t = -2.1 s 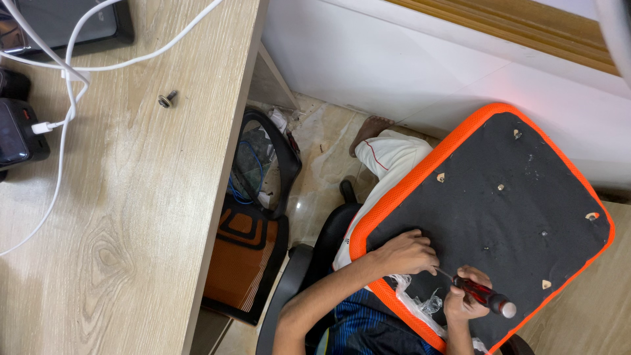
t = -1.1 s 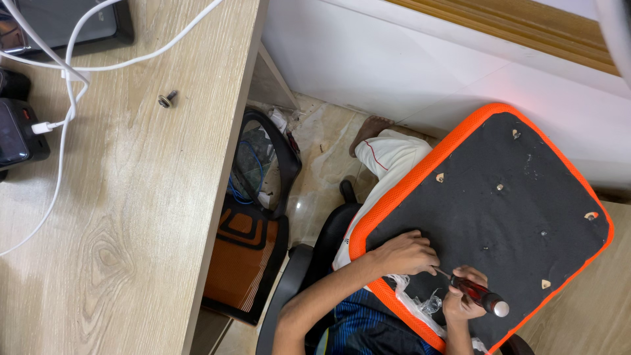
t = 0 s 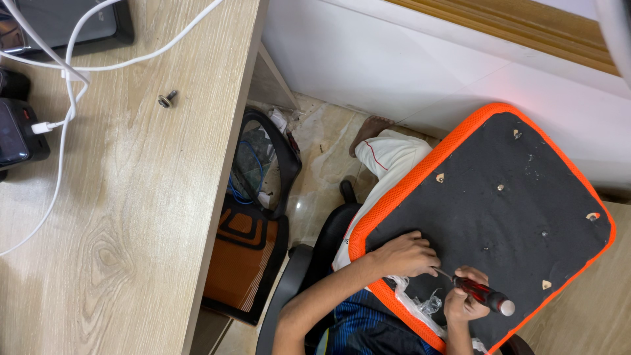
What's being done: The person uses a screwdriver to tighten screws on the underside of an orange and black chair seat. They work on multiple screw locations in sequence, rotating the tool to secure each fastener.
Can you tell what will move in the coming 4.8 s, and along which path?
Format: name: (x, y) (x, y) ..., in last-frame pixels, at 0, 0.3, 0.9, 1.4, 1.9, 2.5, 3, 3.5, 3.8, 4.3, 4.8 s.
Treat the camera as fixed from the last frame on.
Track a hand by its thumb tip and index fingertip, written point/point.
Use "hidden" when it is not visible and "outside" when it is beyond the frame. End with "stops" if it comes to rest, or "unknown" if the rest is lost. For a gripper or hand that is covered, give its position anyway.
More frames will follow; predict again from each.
orange and black chair seat: (483, 229) (483, 229) (483, 229) (483, 229) (483, 229) (481, 227) (473, 227) (432, 219) (424, 214) stops
red and black screwdriver: (478, 291) (472, 295) (477, 297) (457, 243) (468, 228) (443, 210) (433, 200) (377, 168) (368, 163) (479, 209) (493, 237)
left hand: (433, 277)/(429, 267) (431, 276)/(427, 268) (438, 280)/(438, 272) (432, 252)/(438, 249) (427, 236)/(430, 232) (405, 214)/(410, 210) (398, 205)/(401, 200) (350, 181)/(350, 182) (342, 177)/(342, 178) (434, 219)/(442, 217) (457, 236)/(463, 234)
right hand: (457, 288)/(468, 273) (443, 288)/(456, 272) (454, 291)/(456, 277) (421, 269)/(433, 256) (433, 273)/(428, 260) (540, 265)/(538, 266) (565, 286)/(557, 280) (527, 267)/(519, 265) (513, 259)/(509, 256) (507, 251)/(506, 248) (500, 251)/(508, 250)

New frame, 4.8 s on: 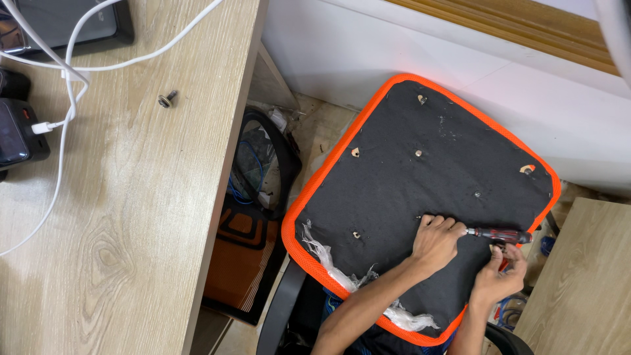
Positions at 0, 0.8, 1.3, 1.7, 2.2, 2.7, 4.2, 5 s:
orange and black chair seat: (420, 209) (421, 208) (421, 208) (421, 208) (421, 208) (420, 208) (420, 208) (405, 206)
red and black screwdriver: (491, 234) (492, 235) (492, 232) (492, 231) (492, 230) (492, 230) (491, 231) (477, 222)
small metal screw: (501, 248) (512, 251) (519, 253) (497, 251) (494, 248) (495, 250) (495, 250) (482, 240)
left hand: (455, 233)/(461, 231) (459, 233)/(462, 224) (461, 237)/(468, 226) (461, 236)/(466, 226) (462, 236)/(466, 227) (460, 237)/(466, 226) (458, 238)/(462, 230) (442, 231)/(448, 224)
right hand: (498, 248)/(506, 247) (493, 244)/(499, 249) (516, 255)/(524, 258) (496, 251)/(503, 256) (491, 248)/(500, 255) (492, 248)/(499, 256) (494, 250)/(501, 255) (478, 238)/(485, 243)

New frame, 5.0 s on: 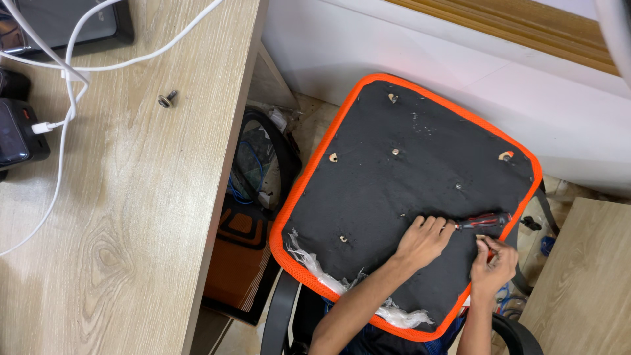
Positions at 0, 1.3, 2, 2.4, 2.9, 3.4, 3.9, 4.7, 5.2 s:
orange and black chair seat: (405, 206) (368, 213) stops
red and black screwdriver: (477, 222) (435, 208) (435, 208) (433, 207) (434, 212) (456, 227) (484, 239) (513, 254) (494, 247)
small metal screw: (482, 240) (449, 225) (449, 227) (448, 226) (447, 228) hidden hidden hidden hidden
left hand: (442, 231)/(448, 224) (400, 226)/(407, 214) (400, 227)/(407, 215) (399, 229)/(406, 215) (400, 228)/(406, 218) (423, 243)/(430, 231) (428, 243)/(441, 231) (432, 230)/(448, 222) (439, 227)/(448, 221)
right hand: (478, 238)/(486, 243) (439, 227)/(452, 221) (438, 228)/(451, 226) (438, 228)/(449, 222) (440, 228)/(448, 225) (432, 237)/(433, 226) (447, 236)/(450, 230) (475, 240)/(484, 230) (457, 231)/(466, 221)

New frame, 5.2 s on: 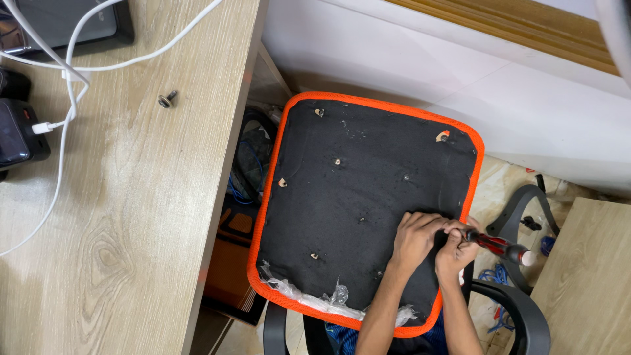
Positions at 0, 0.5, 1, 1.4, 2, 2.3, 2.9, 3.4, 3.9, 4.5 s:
red and black screwdriver: (492, 245) (511, 255) (501, 262) (499, 257) (502, 255) (495, 248) (483, 247) (467, 233) (468, 240) (482, 251)
right hand: (455, 228)/(464, 218) (472, 234)/(467, 234) (470, 231)/(466, 233) (465, 232)/(463, 231) (469, 231)/(465, 233) (463, 228)/(458, 228) (454, 226)/(453, 226) (452, 224)/(453, 223) (449, 224)/(457, 227) (454, 226)/(454, 229)

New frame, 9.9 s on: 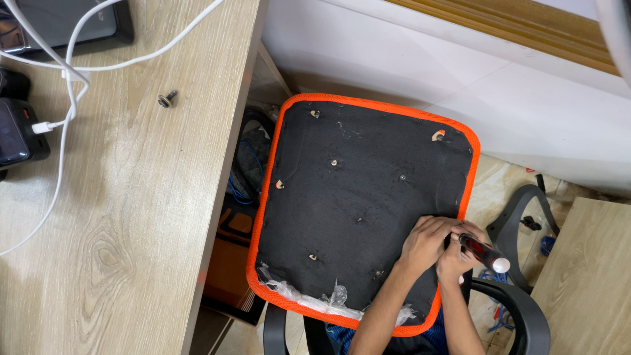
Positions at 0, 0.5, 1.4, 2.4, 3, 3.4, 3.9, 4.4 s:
red and black screwdriver: (478, 249) (485, 250) (478, 252) (489, 250) (493, 253) (496, 251) (486, 250) (494, 254)
right hand: (453, 229)/(456, 229) (457, 230)/(456, 228) (450, 228)/(457, 231) (457, 231)/(456, 227) (458, 233)/(458, 228) (469, 247)/(477, 225) (463, 247)/(467, 232) (469, 250)/(477, 229)

